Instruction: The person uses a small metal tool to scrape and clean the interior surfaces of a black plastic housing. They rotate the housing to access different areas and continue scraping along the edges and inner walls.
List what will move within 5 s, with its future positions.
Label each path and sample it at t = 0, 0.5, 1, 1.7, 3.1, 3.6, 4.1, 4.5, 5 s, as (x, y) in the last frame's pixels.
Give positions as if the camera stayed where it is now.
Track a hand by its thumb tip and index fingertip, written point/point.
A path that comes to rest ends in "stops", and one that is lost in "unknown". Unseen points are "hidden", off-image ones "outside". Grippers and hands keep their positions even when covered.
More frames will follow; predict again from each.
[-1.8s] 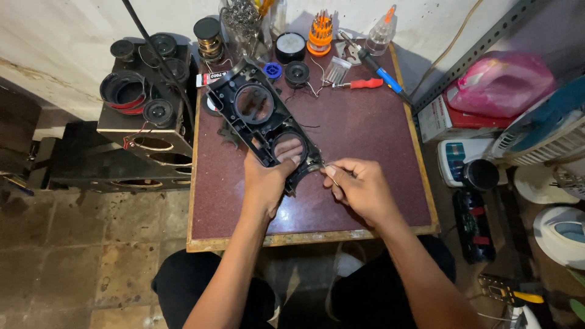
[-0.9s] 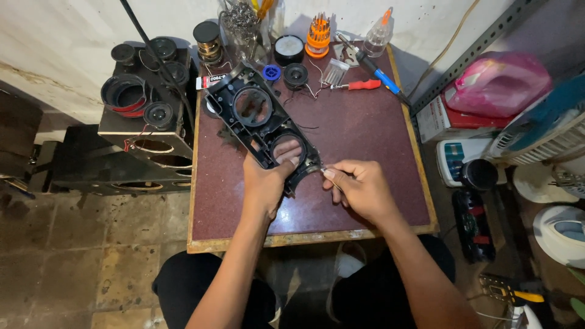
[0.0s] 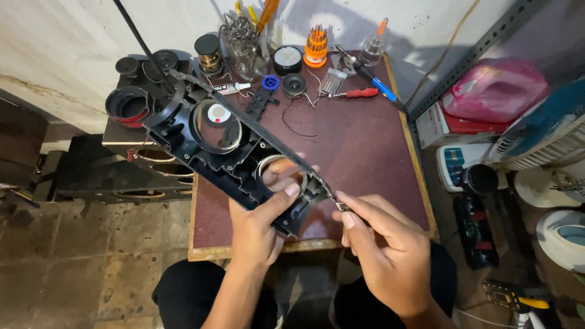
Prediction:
black plastic speaker housing: (239, 156) (232, 162) (237, 162) (240, 160) (264, 155) (265, 154) (262, 155) stops
slim metal craft knife: (352, 216) (352, 217) (353, 219) (368, 225) (344, 202) (345, 203) (344, 199) (364, 206) (352, 196)
left hand: (299, 185)/(294, 159) (296, 191)/(290, 171) (300, 195)/(298, 175) (300, 197)/(294, 173) (297, 185)/(275, 155) (297, 184)/(278, 156) (296, 184)/(272, 153) stops
right hand: (351, 215)/(335, 194) (350, 215)/(337, 194) (350, 216)/(337, 201) (357, 217)/(342, 205) (330, 196)/(322, 192) (335, 199)/(323, 192) (333, 197)/(324, 187) (359, 196)/(352, 172) (352, 193)/(345, 185)

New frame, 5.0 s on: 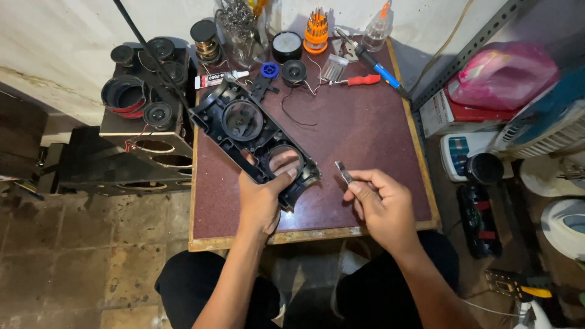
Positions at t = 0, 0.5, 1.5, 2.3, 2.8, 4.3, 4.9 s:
slim metal craft knife: (353, 186) (350, 198) (346, 191) (345, 189) (346, 187) (355, 185) (351, 182)
right hand: (353, 182)/(346, 174) (343, 196)/(333, 184) (331, 184)/(326, 182) (331, 182)/(325, 184) (331, 180)/(325, 185) (331, 180)/(328, 176) (330, 177)/(329, 177)

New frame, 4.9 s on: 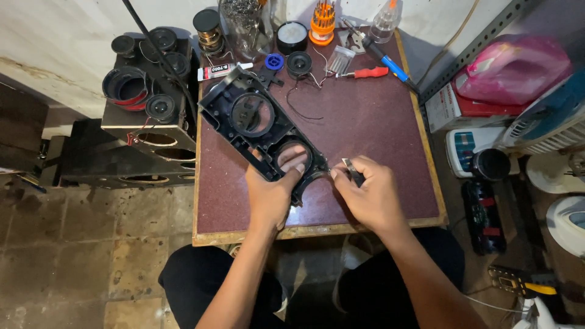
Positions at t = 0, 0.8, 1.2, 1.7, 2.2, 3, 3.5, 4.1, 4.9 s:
black plastic speaker housing: (267, 138) (270, 139) (269, 138) (269, 138) (250, 143) (252, 143) (251, 144) (249, 143) (239, 162)
left hand: (300, 168)/(277, 137) (300, 168)/(274, 134) (300, 168)/(275, 134) (301, 168)/(275, 134) (297, 163)/(270, 139) (296, 167)/(269, 137) (295, 166)/(268, 140) (295, 164)/(265, 137) (291, 166)/(258, 153)
right hand: (336, 172)/(335, 173) (342, 177)/(344, 177) (338, 173)/(337, 175) (341, 175)/(341, 178) (328, 172)/(330, 166) (336, 162)/(327, 169) (326, 175)/(323, 160) (323, 176)/(321, 159) (329, 173)/(322, 157)

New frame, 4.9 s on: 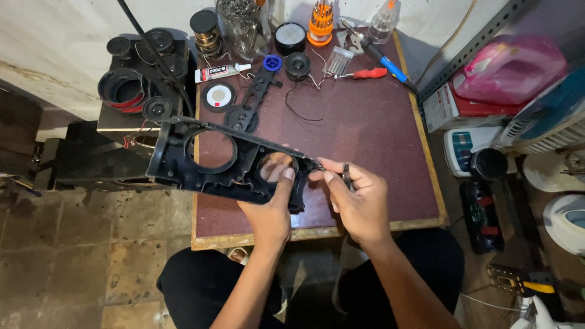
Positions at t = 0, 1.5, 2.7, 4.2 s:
slim metal craft knife: (347, 183) (346, 195) (344, 195) (357, 197)
left hand: (291, 168)/(257, 155) (296, 172)/(272, 158) (292, 166)/(259, 150) (284, 164)/(270, 153)
right hand: (329, 175)/(322, 159) (332, 175)/(330, 173) (326, 175)/(324, 173) (342, 212)/(340, 217)

